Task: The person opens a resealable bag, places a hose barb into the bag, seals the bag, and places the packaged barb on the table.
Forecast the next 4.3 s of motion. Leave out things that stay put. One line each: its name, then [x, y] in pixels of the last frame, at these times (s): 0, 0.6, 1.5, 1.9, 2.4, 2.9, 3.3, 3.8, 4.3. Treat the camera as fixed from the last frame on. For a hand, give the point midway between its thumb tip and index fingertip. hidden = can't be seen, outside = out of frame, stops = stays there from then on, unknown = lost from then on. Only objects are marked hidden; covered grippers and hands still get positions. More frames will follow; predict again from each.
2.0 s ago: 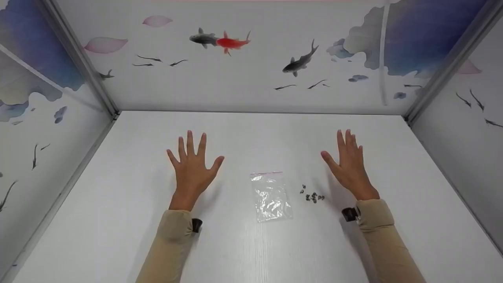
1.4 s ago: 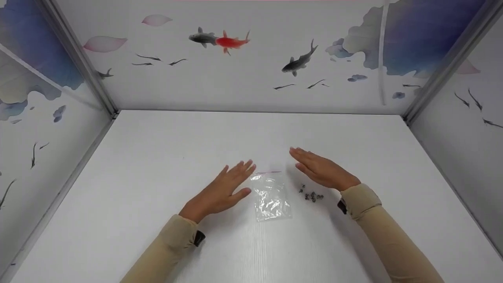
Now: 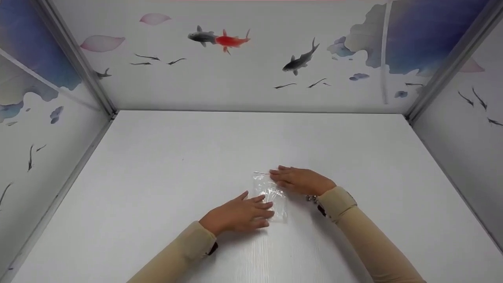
clear resealable plastic bag: [270, 196] [267, 193] [257, 187] [257, 187] [262, 185] [256, 185] stops
left hand: [275, 219] [266, 210] [252, 194] [251, 194] [260, 188] [275, 186] stops
right hand: [278, 179] [284, 181] [283, 194] [282, 196] [285, 184] [288, 177] [284, 180] stops

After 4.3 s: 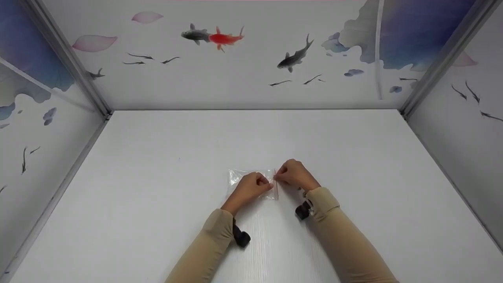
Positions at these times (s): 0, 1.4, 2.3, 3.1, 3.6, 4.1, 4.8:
clear resealable plastic bag: [253, 182] [252, 182] [252, 182] [251, 182] [252, 183] [256, 181] [262, 178]
left hand: [273, 186] [272, 182] [271, 182] [271, 184] [272, 183] [268, 178] [261, 174]

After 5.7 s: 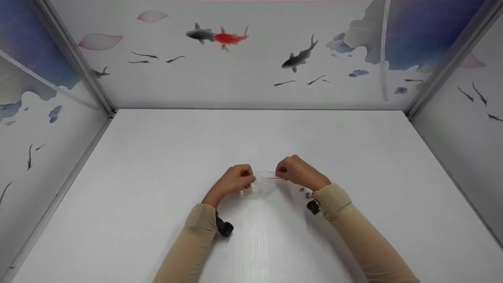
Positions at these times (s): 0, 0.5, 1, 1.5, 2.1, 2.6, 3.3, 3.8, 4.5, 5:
left hand: [258, 180] [253, 185] [257, 184] [262, 176] [270, 181] stops
right hand: [279, 177] [281, 181] [280, 179] [277, 177] [274, 178] [278, 178] [299, 178] [307, 185] stops

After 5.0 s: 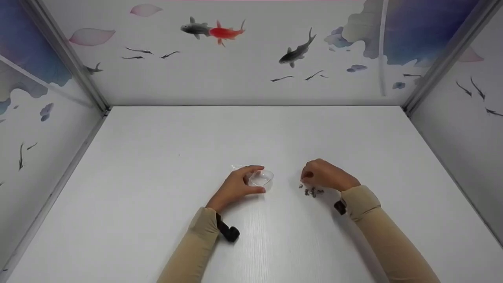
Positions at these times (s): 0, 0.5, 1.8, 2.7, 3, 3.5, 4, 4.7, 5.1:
small metal hose barb: [303, 181] [299, 174] [273, 170] [265, 180] stops
right hand: [305, 182] [302, 178] [277, 172] [271, 174] [272, 174] [285, 176] [298, 183] [303, 189] [303, 188]

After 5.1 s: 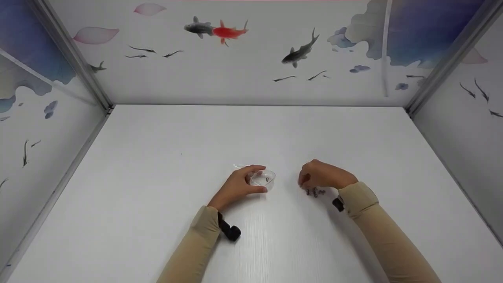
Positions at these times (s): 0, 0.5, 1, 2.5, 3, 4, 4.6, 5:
small metal hose barb: [301, 186] [300, 186] [297, 182] [272, 171] [260, 181] stops
right hand: [305, 188] [304, 187] [301, 185] [276, 175] [277, 174] [301, 182] [309, 188] [308, 190]

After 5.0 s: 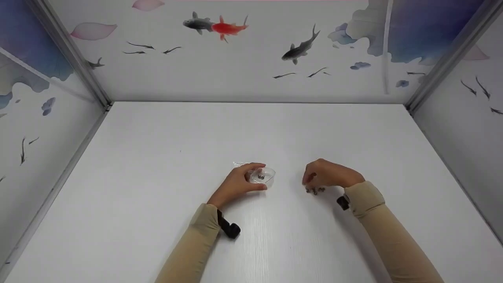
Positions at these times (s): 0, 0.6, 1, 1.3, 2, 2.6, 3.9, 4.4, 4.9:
small metal hose barb: [307, 187] [306, 187] [304, 185] [302, 181] [291, 171] [278, 167] [264, 180] stops
right hand: [308, 187] [308, 187] [307, 186] [305, 183] [295, 176] [282, 171] [277, 172] [293, 174] [305, 180]

